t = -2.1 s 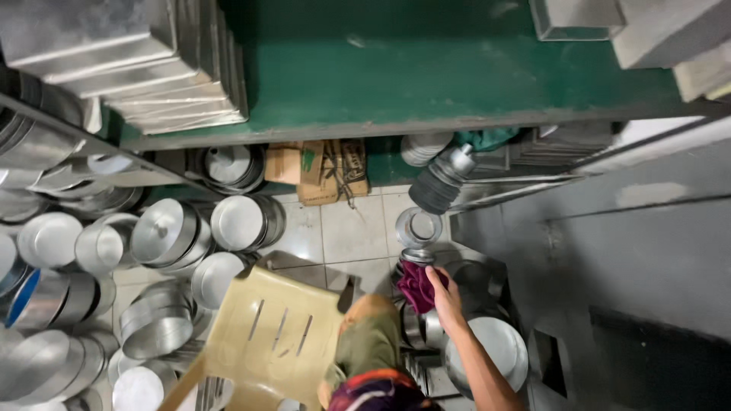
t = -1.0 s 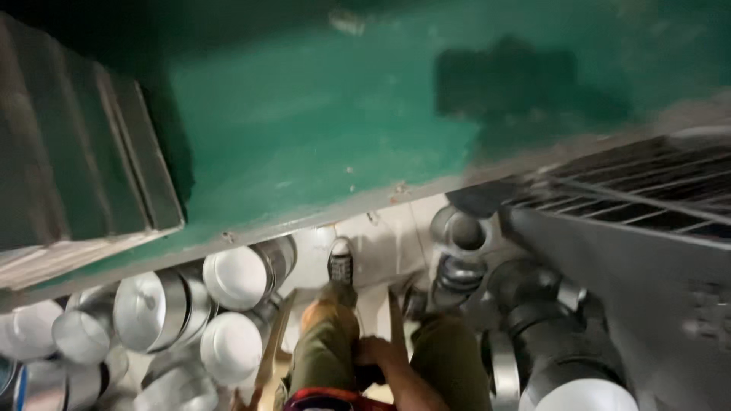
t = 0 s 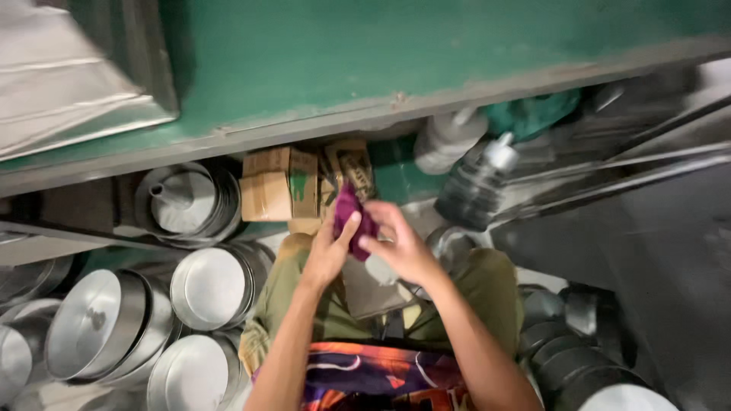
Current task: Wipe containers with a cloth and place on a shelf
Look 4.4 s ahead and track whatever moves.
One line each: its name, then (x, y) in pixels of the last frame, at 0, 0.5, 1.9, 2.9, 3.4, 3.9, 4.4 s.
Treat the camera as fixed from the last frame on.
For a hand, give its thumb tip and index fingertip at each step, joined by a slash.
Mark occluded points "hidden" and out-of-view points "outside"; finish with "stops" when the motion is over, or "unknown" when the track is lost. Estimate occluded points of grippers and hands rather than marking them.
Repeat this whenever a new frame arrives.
maroon cloth: (354, 223) (350, 232) (356, 208) (333, 201) (346, 200) (353, 185) (347, 196)
left hand: (366, 214)/(347, 210) (330, 214)/(349, 210) (353, 118)/(336, 72) (271, 185)/(231, 177) (252, 197)/(251, 167) (254, 163)/(257, 152) (352, 187)/(368, 171)
right hand: (360, 245)/(369, 208) (373, 239)/(370, 213) (389, 181)/(367, 172) (422, 162)/(440, 125) (445, 152)/(441, 127) (456, 122)/(447, 125) (357, 196)/(353, 152)

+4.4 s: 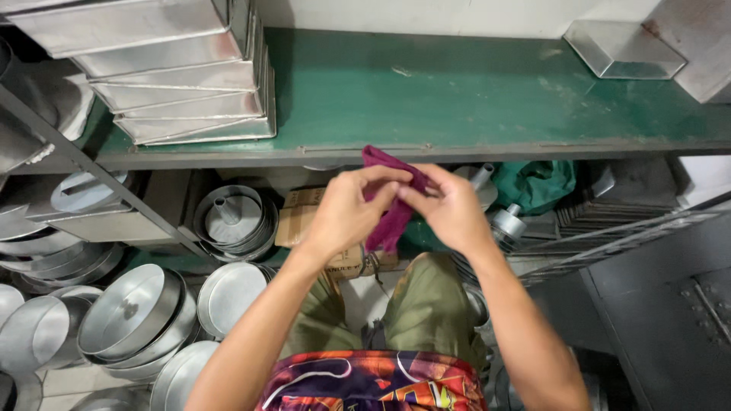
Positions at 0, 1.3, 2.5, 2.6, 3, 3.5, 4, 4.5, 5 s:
maroon cloth: (391, 200) (394, 236) (322, 82) (304, 27) outside outside outside outside outside
left hand: (397, 189)/(409, 181) (377, 221)/(390, 217) (101, 62)/(63, 32) (48, 15)/outside outside outside (90, 10)/outside (106, 30)/outside (113, 36)/outside
right hand: (397, 203)/(398, 173) (404, 223)/(405, 201) (318, 52)/(308, 61) outside/(287, 8) outside outside outside outside outside

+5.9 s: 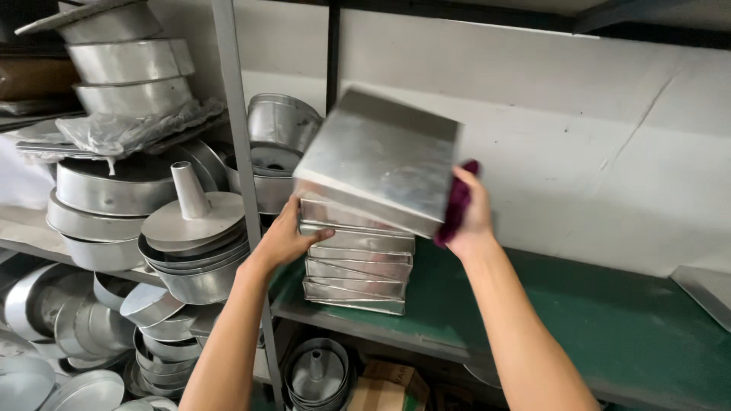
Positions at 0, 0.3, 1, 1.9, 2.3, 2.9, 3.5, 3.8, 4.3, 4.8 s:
maroon cloth: (458, 203) (575, 286) outside outside outside outside outside outside outside outside
square metal baking pan: (380, 160) (493, 226) outside outside outside outside outside outside outside outside
left hand: (335, 242)/(309, 195) (327, 259)/(323, 226) outside outside outside outside outside outside outside outside
right hand: (453, 175)/(434, 175) (568, 258)/(551, 252) outside outside/(479, 407) outside/(484, 410) outside/(466, 389) outside/(495, 395) outside outside outside

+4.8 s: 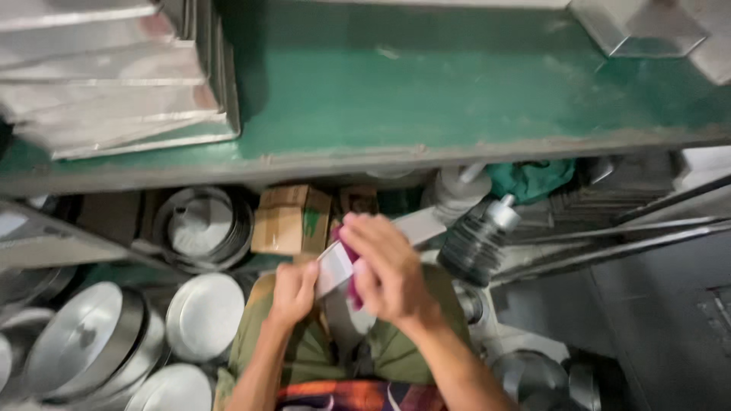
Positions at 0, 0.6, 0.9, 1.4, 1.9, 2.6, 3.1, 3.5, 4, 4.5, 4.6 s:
maroon cloth: (352, 260) (419, 242) (412, 244) (385, 237) (399, 234) (392, 252) (394, 239) (348, 267) (359, 264) (428, 242) (419, 246)
square metal baking pan: (380, 245) (365, 244) (362, 240) (364, 252) (367, 253) (371, 238) (361, 247) (380, 248) (382, 254) (345, 254) (344, 257)
left hand: (316, 268)/(310, 295) (300, 263)/(318, 239) (353, 240)/(334, 256) (340, 241)/(331, 276) (338, 246)/(333, 271) (310, 237)/(331, 265) (286, 228)/(306, 280) (310, 233)/(323, 267) (311, 238)/(325, 268) (263, 239)/(272, 276) (261, 242)/(275, 275)
right hand: (363, 260)/(345, 233) (403, 229)/(414, 229) (396, 231)/(408, 231) (393, 236)/(377, 216) (408, 231)/(394, 213) (395, 228)/(389, 234) (381, 244)/(369, 220) (333, 270)/(322, 239) (324, 274)/(314, 244) (436, 227)/(413, 204) (429, 227)/(410, 210)

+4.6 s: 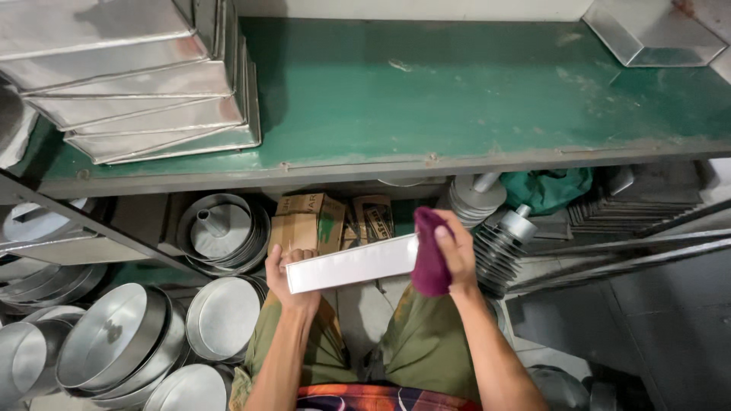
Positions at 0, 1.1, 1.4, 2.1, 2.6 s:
maroon cloth: (431, 252) (377, 255) (402, 246) (417, 240) (422, 244)
left hand: (279, 247)/(291, 279) (331, 242)/(340, 279) (314, 245)/(316, 281) (299, 251)/(304, 281) (296, 257)/(296, 281)
right hand: (440, 233)/(422, 217) (354, 274)/(342, 256) (401, 245)/(390, 237) (415, 238)/(403, 227) (429, 242)/(416, 231)

